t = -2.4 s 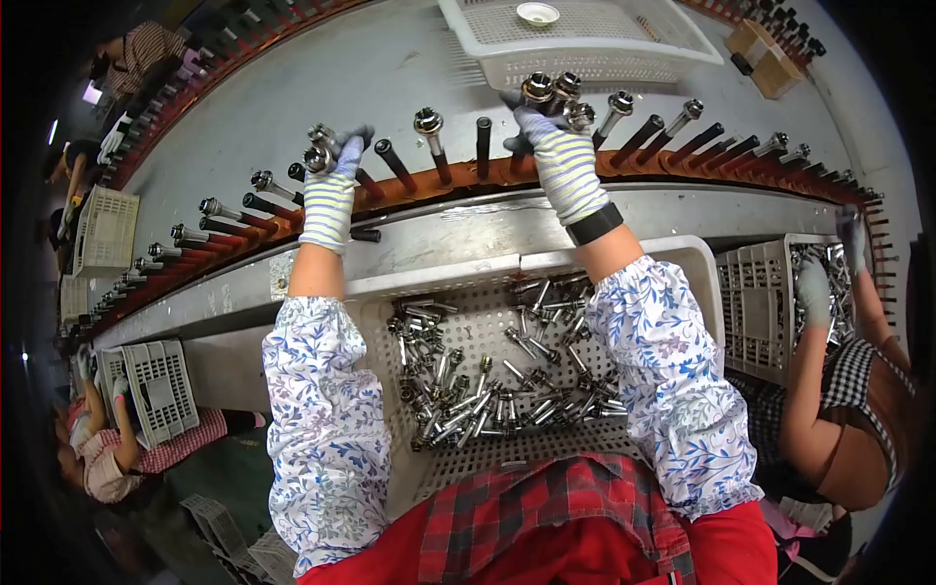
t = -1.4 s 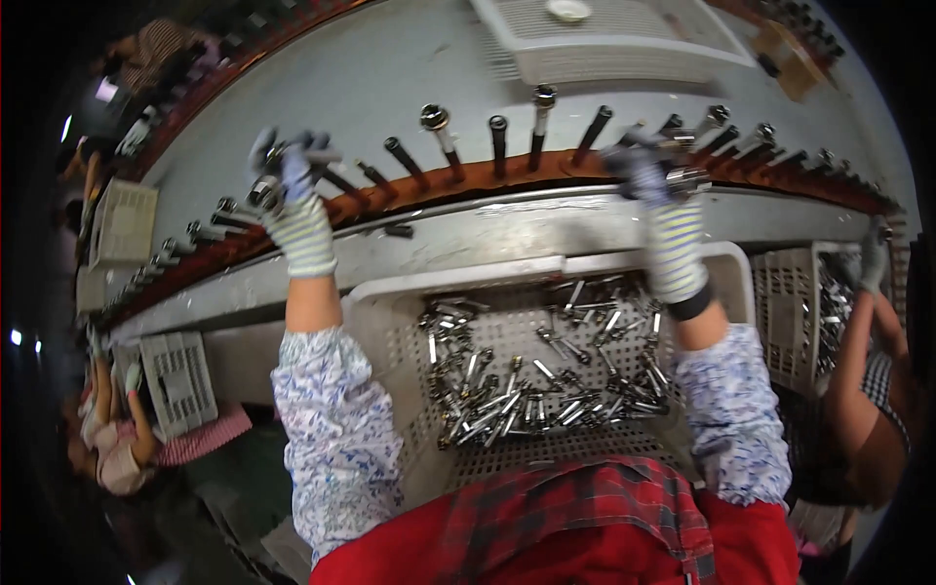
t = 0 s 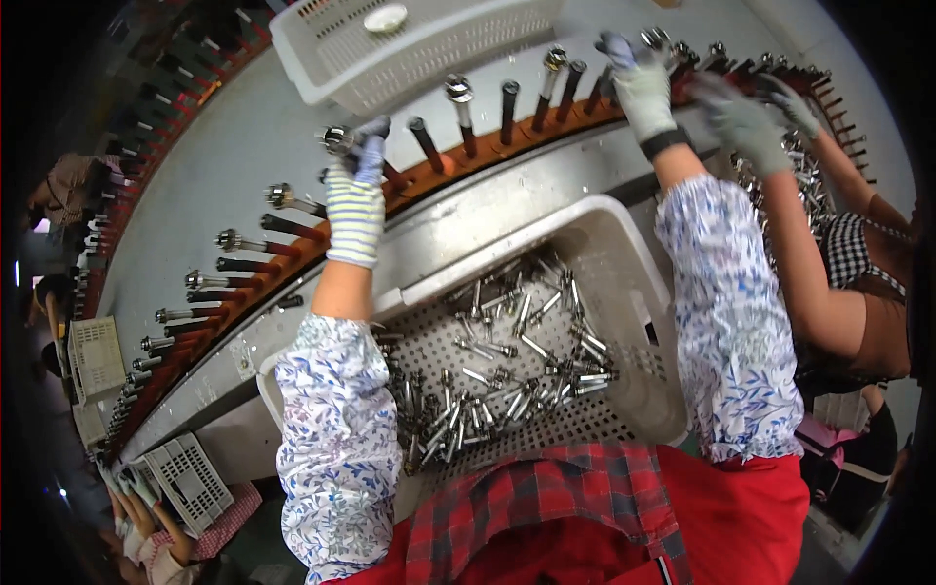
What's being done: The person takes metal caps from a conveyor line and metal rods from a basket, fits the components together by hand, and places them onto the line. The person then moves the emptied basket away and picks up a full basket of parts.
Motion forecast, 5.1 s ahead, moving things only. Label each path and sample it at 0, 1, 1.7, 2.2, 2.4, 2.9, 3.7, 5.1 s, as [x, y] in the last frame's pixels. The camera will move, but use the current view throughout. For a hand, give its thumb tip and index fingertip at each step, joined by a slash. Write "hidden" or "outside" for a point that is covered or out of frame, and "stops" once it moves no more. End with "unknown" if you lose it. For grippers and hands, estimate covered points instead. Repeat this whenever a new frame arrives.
chrome capped rod: hidden hidden [498, 331] [426, 86] [392, 118] [312, 205] hidden hidden
bunch of chrome capped rods: hidden hidden [529, 282] [549, 311] [595, 270] [612, 288] [711, 157] [588, 140]
chrome capped rod: hidden hidden hidden hidden hidden [559, 302] [355, 151] hidden
left hand: [380, 139]/[382, 128] [469, 317]/[470, 298] [504, 333]/[497, 306] [437, 94]/[438, 89] [399, 123]/[403, 115] [584, 337]/[564, 306] [377, 156]/[382, 145] [501, 325]/[498, 313]
right hand: [607, 44]/[604, 36] [531, 293]/[540, 261] [543, 288]/[546, 273] [542, 327]/[517, 325] [587, 272]/[560, 256] [580, 315]/[572, 276] [657, 155]/[648, 130] [586, 119]/[537, 100]

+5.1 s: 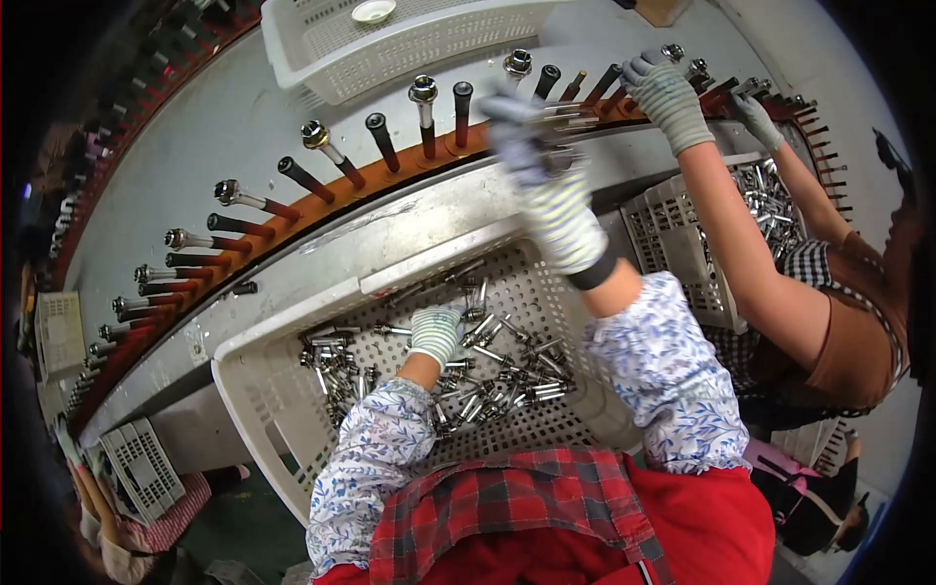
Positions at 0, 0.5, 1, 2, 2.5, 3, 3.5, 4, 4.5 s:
bunch of chrome capped rods: [560, 135] [507, 87] [374, 120] [696, 72] hidden hidden hidden hidden hidden
bunch of chrome capped rods: hidden [439, 338] [436, 335] [410, 85] [436, 341] hidden hidden hidden hidden
bunch of chrome capped rods: hidden hidden hidden hidden hidden hidden [395, 345] [400, 348] [409, 100]
bunch of chrome capped rods: hidden hidden hidden hidden hidden hidden hidden [470, 282] [484, 313]
left hand: [459, 325]/[458, 312] [434, 342]/[433, 326] [445, 349]/[442, 327] [447, 92]/[443, 77] [437, 301]/[449, 284] [464, 320]/[456, 294] [403, 354]/[385, 327] [398, 349]/[388, 327] [461, 105]/[439, 76]
right hand: [560, 113]/[510, 90] [464, 92]/[460, 88] [362, 145]/[366, 133] [652, 61]/[648, 64] [591, 110]/[591, 97] [486, 296]/[485, 286] [472, 283]/[467, 274] [486, 294]/[483, 293] [488, 308]/[486, 293]

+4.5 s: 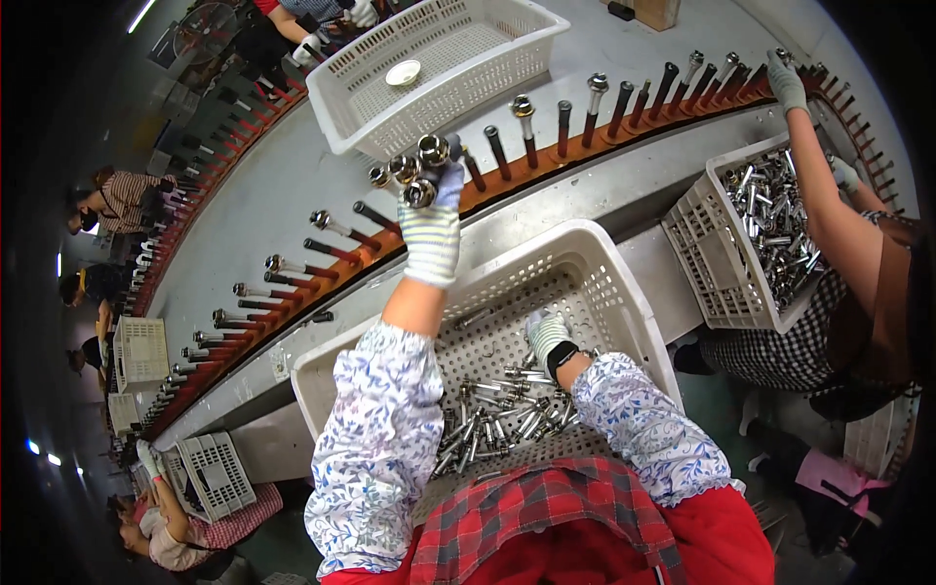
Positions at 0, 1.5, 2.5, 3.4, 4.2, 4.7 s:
bunch of chrome capped rods: [418, 170] [334, 413] [325, 448] [371, 431] [308, 383] [308, 239]
bunch of chrome capped rods: [532, 336] [432, 173] hidden hidden hidden hidden
bunch of chrome capped rods: hidden hidden hidden [550, 369] [467, 346] [485, 345]
left hand: [456, 166]/[438, 147] [346, 398]/[355, 385] [345, 430]/[344, 414] [386, 422]/[380, 405] [332, 376]/[347, 355] [324, 227]/[320, 216]
right hand: [535, 331]/[534, 318] [434, 186]/[429, 184] [463, 218]/[473, 187] [556, 359]/[555, 354] [475, 336]/[471, 324] [501, 351]/[503, 344]

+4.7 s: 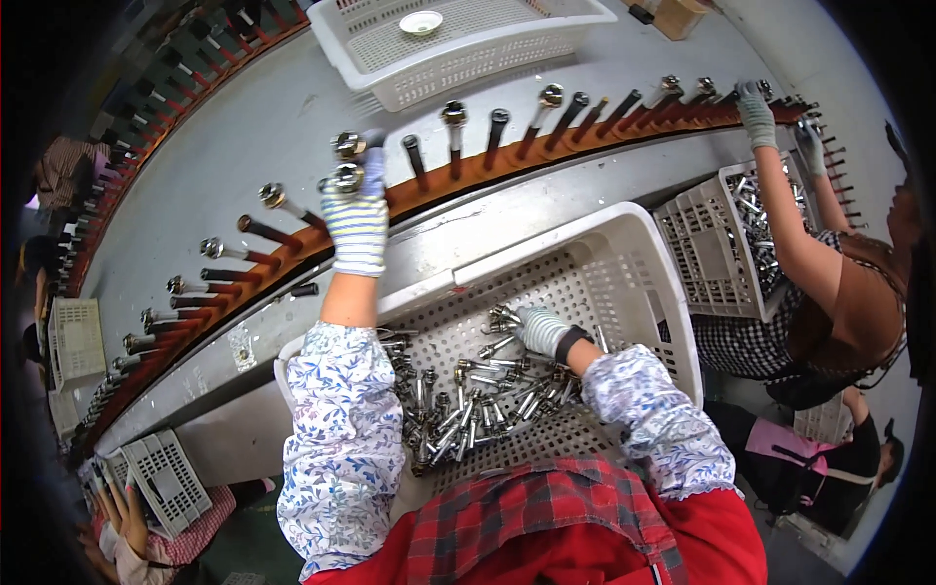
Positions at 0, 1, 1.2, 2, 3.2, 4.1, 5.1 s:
bunch of chrome capped rods: [347, 164] [271, 385] [278, 400] [309, 405] [474, 114] hidden hidden
bunch of chrome capped rods: [503, 319] [404, 158] [459, 171] [461, 138] hidden hidden hidden
left hand: [374, 152]/[371, 138] [291, 366]/[280, 345] [299, 378]/[291, 354] [324, 372]/[309, 355] [500, 143]/[483, 129] [532, 375]/[502, 364] [659, 168]/[657, 152]
right hand: [521, 327]/[521, 320] [423, 174]/[420, 147] [447, 189]/[433, 179] [453, 156]/[451, 145] [686, 98]/[672, 110] [643, 378]/[638, 343] [622, 323]/[612, 311]

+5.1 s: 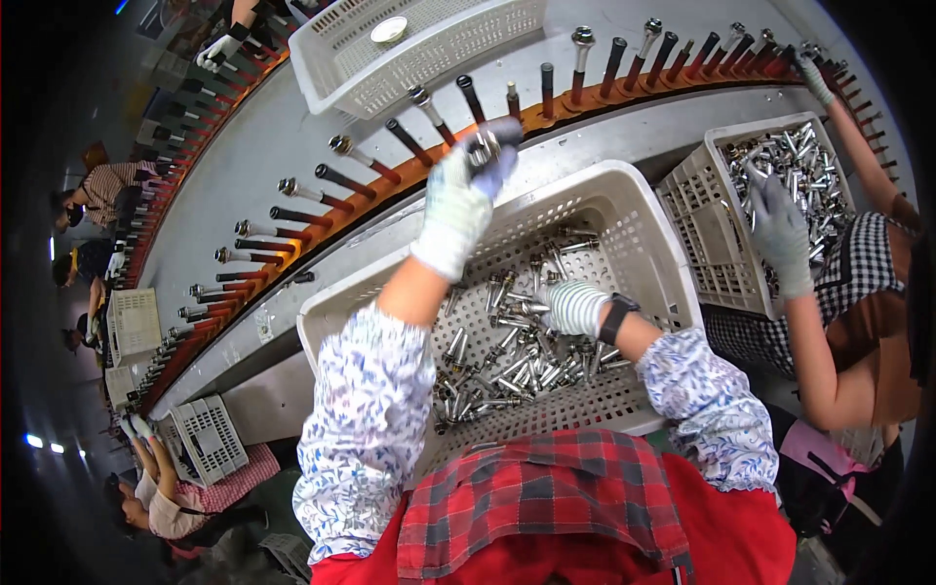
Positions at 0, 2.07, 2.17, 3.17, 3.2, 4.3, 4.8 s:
bunch of chrome capped rods: [481, 152] [325, 141] [318, 160] [417, 297] [453, 295] [508, 321] [282, 199]
bunch of chrome capped rods: [538, 294] [683, 141] [646, 91] hidden hidden hidden hidden
left hand: [510, 156]/[510, 138] [358, 131]/[352, 118] [344, 147]/[339, 138] [430, 293]/[427, 275] [474, 297]/[472, 278] [503, 334]/[500, 320] [309, 178]/[301, 171]
right hand: [551, 317]/[546, 303] [620, 112]/[616, 99] [595, 72]/[592, 67] [539, 246]/[533, 229] [541, 246]/[537, 229] [552, 280]/[563, 270] [550, 285]/[551, 284]

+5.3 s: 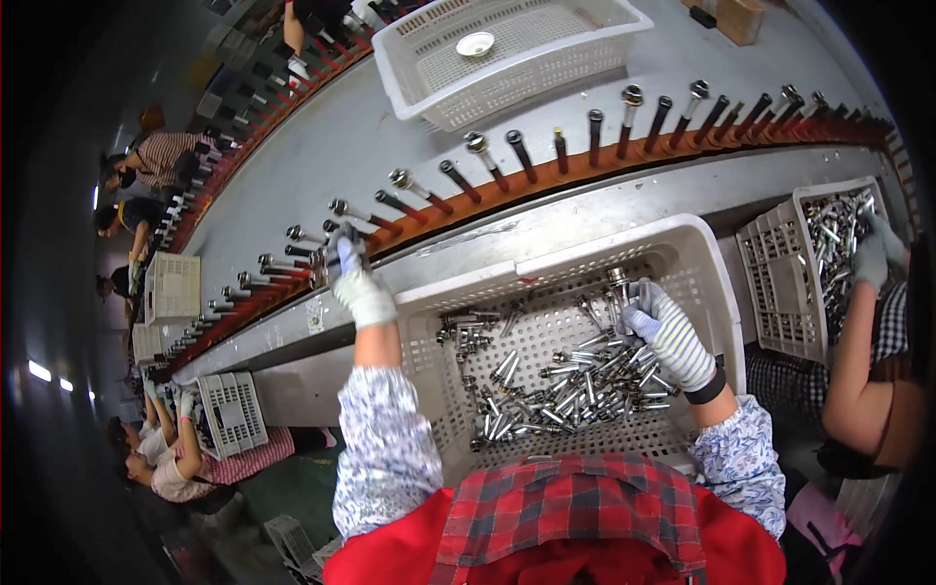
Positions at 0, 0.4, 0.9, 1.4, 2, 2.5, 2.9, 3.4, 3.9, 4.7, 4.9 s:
bunch of chrome capped rods: [325, 260] [441, 148] [402, 218] hidden hidden hidden hidden hidden hidden hidden hidden
bunch of chrome capped rods: [622, 295] [625, 293] [657, 288] [649, 305] [716, 159] hidden hidden hidden hidden hidden hidden
bunch of chrome capped rods: hidden hidden hidden [570, 259] [408, 181] [520, 352] [489, 344] [490, 318] [509, 228] [397, 191] [415, 265]
bunch of chrome capped rods: hidden hidden hidden hidden [590, 304] [590, 304] [590, 304] [582, 300] [577, 303] [645, 88] [594, 87]
left hand: [342, 236]/[341, 227] [478, 134]/[478, 124] [435, 211]/[417, 198] [605, 264]/[602, 242] [438, 176]/[430, 162] [531, 353]/[535, 344] [491, 349]/[488, 327] [507, 327]/[493, 309] [535, 247]/[530, 230] [423, 191]/[415, 183] [457, 256]/[465, 231]
right hand: [630, 308]/[629, 306] [631, 312]/[622, 289] [665, 302]/[647, 289] [644, 325]/[643, 273] [704, 173]/[689, 131] [553, 111]/[569, 122] [510, 170]/[505, 147] [572, 312]/[595, 289] [573, 317]/[581, 309] [609, 95]/[610, 81] [569, 110]/[570, 99]

